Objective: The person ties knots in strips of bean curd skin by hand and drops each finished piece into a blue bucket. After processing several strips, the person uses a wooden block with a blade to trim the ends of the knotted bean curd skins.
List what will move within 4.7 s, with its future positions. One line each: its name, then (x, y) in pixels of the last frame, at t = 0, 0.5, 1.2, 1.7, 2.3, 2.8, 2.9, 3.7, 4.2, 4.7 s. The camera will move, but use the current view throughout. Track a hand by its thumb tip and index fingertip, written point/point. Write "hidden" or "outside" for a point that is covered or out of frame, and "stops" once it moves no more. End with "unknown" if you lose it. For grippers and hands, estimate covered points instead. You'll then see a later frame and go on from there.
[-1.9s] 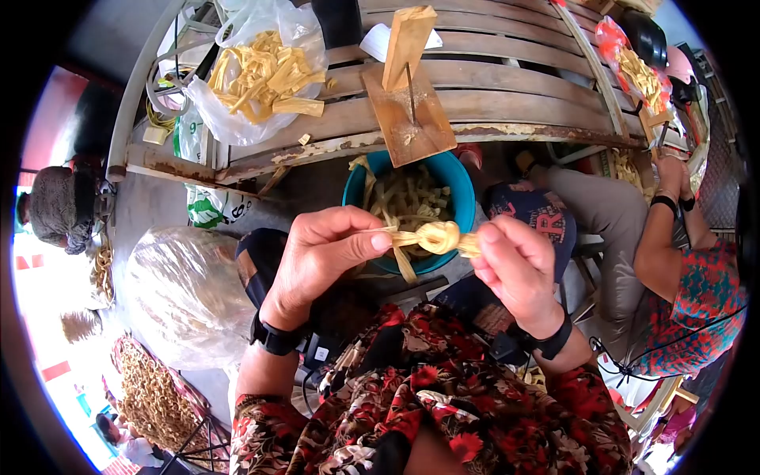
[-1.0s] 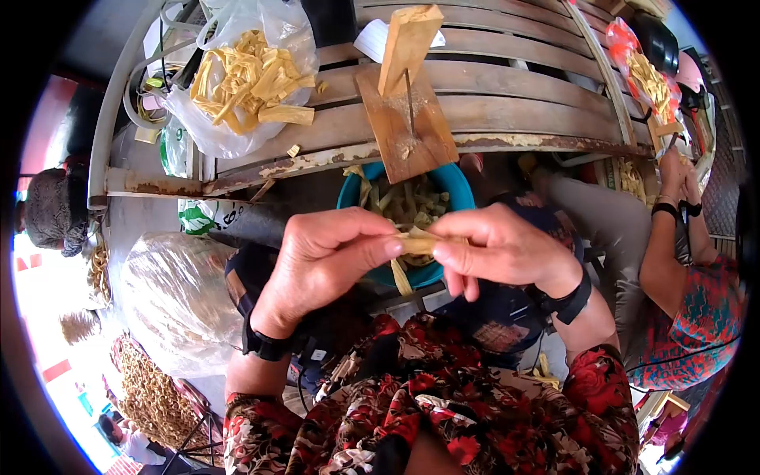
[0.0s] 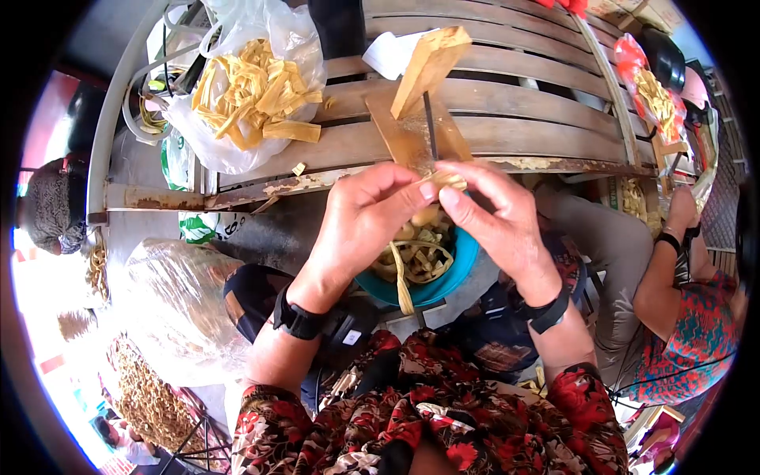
long yellow bean curd skin strip: (437, 190) (419, 235) (472, 318) (419, 387) (440, 346) (431, 324) (443, 325) (436, 346) (432, 142) (385, 129)
left hand: (428, 190)/(422, 194) (382, 234)/(397, 243) (412, 345)/(422, 333) (424, 404)/(437, 350) (432, 347)/(437, 311) (442, 339)/(447, 335) (458, 349)/(453, 337) (408, 345)/(405, 333) (417, 140)/(401, 142) (381, 143)/(368, 137)
right hand: (444, 197)/(447, 167) (421, 252)/(413, 218) (529, 305)/(494, 302) (442, 383)/(433, 360) (464, 345)/(458, 287) (490, 330)/(485, 316) (459, 345)/(454, 349) (461, 349)/(462, 364) (456, 137)/(467, 141) (454, 143)/(468, 149)

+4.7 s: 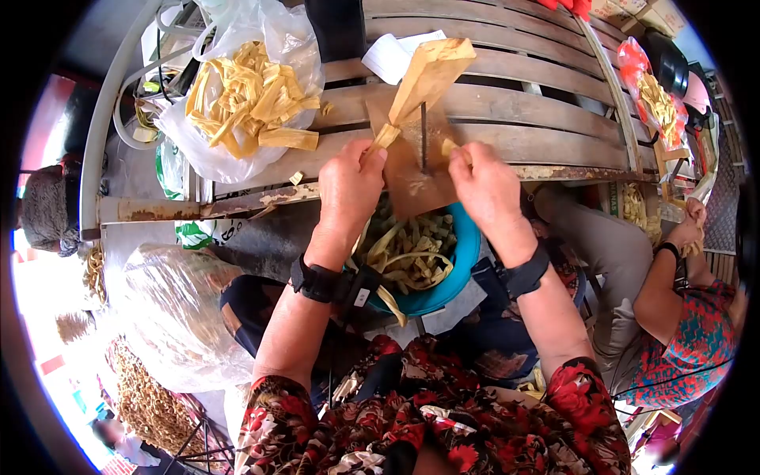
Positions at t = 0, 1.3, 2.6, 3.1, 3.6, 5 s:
long yellow bean curd skin strip: (385, 138) (437, 388) (437, 366) (412, 232) (425, 219) (426, 341)
left hand: (380, 153)/(368, 146) (446, 403)/(451, 364) (395, 373)/(396, 362) (382, 236)/(374, 232) (430, 216)/(424, 214) (420, 338)/(432, 348)
right hand: (457, 154)/(470, 160) (453, 365)/(440, 368) (494, 340)/(460, 334) (445, 234)/(443, 246) (444, 196)/(436, 201) (451, 348)/(466, 303)

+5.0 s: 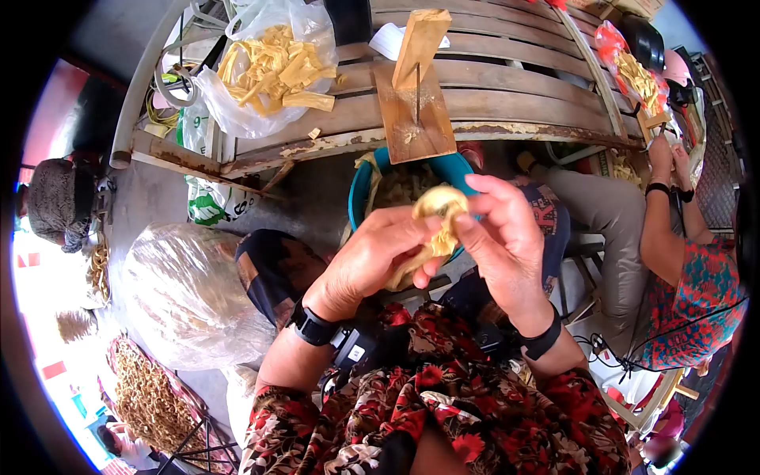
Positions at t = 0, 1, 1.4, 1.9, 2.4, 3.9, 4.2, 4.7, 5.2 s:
long yellow bean curd skin strip: (439, 221) (406, 199) (399, 107) (449, 164) (425, 229) (406, 202) (418, 106) (444, 147) (422, 221)
left hand: (433, 215)/(445, 240) (364, 195)/(361, 186) (388, 105)/(377, 111) (398, 196)/(408, 202) (421, 219)/(420, 194) (372, 199)/(370, 189) (399, 112)/(391, 107) (410, 194)/(417, 183) (436, 223)/(430, 180)
right hand: (463, 219)/(470, 180) (448, 200)/(451, 232) (445, 109)/(454, 112) (513, 132)/(488, 146) (449, 208)/(446, 198) (437, 208)/(448, 230) (438, 103)/(449, 103) (495, 108)/(474, 123) (444, 198)/(437, 212)

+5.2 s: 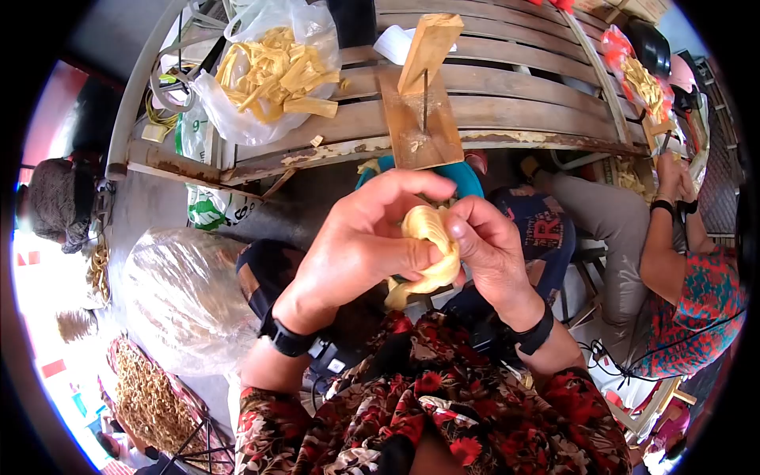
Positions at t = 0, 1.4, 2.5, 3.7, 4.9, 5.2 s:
long yellow bean curd skin strip: (431, 246) (434, 227) (446, 135) (431, 262) (436, 237) (429, 195)
left hand: (446, 252)/(440, 203) (418, 230)/(416, 222) (447, 154)/(441, 137) (420, 233)/(428, 221) (385, 217)/(384, 212) (402, 194)/(400, 190)
right hand: (454, 222)/(445, 234) (450, 226)/(446, 251) (473, 120)/(457, 128) (457, 253)/(440, 199) (492, 254)/(494, 293) (463, 189)/(457, 204)

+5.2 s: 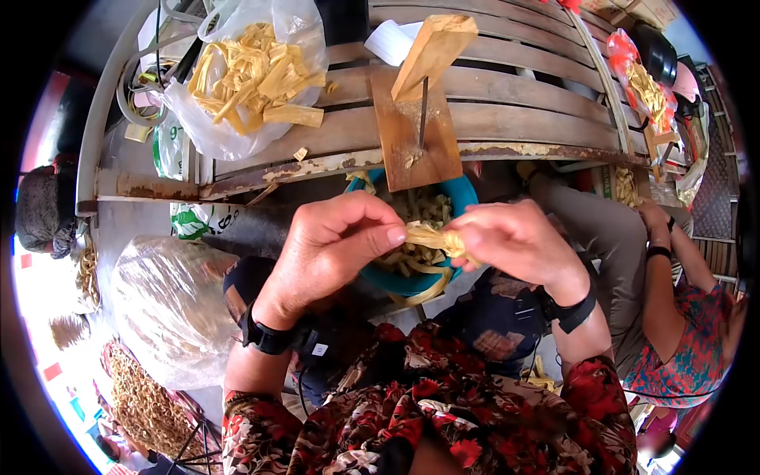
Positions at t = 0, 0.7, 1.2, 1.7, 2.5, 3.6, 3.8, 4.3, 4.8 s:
long yellow bean curd skin strip: (429, 237) (401, 168) (456, 207) (429, 339) (441, 347) (440, 308) (429, 323) (417, 141) (454, 189)
left hand: (399, 238)/(396, 232) (409, 176)/(406, 163) (448, 227)/(455, 166) (414, 313)/(429, 296) (419, 325)/(418, 285) (387, 327)/(389, 310) (410, 334)/(410, 317) (397, 147)/(389, 148) (442, 208)/(447, 198)
right hand: (468, 235)/(457, 242) (469, 166)/(464, 196) (456, 228)/(439, 217) (470, 372)/(447, 359) (473, 359)/(456, 270) (537, 278)/(470, 287) (451, 322)/(439, 338) (449, 145)/(455, 145) (503, 152)/(481, 165)

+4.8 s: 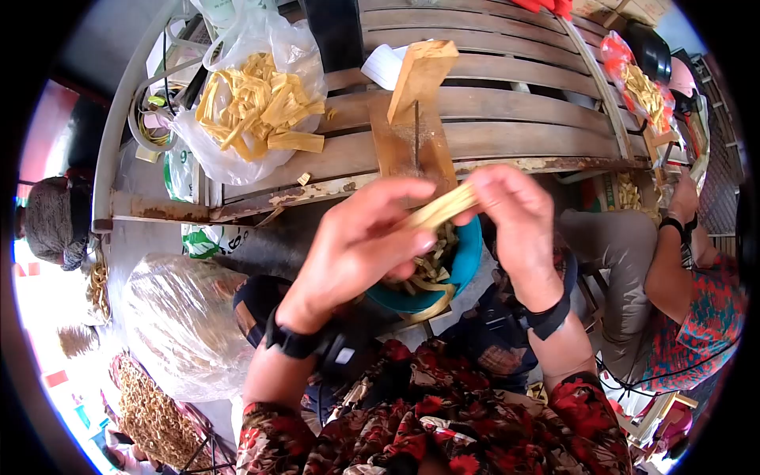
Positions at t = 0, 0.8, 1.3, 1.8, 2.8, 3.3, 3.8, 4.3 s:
long yellow bean curd skin strip: (441, 209) (408, 323) (418, 327) (429, 320) (438, 183) (412, 327) (431, 328) (427, 323)
left hand: (428, 228)/(433, 218) (409, 320)/(410, 301) (417, 333)/(431, 334) (388, 332)/(388, 318) (433, 202)/(426, 196) (381, 327)/(403, 303) (423, 338)/(424, 293) (431, 334)/(436, 326)
right hand: (487, 171)/(468, 184) (435, 334)/(449, 273) (458, 327)/(462, 290) (495, 288)/(457, 286) (449, 183)/(442, 189) (463, 315)/(442, 319) (442, 333)/(451, 272) (450, 346)/(459, 347)

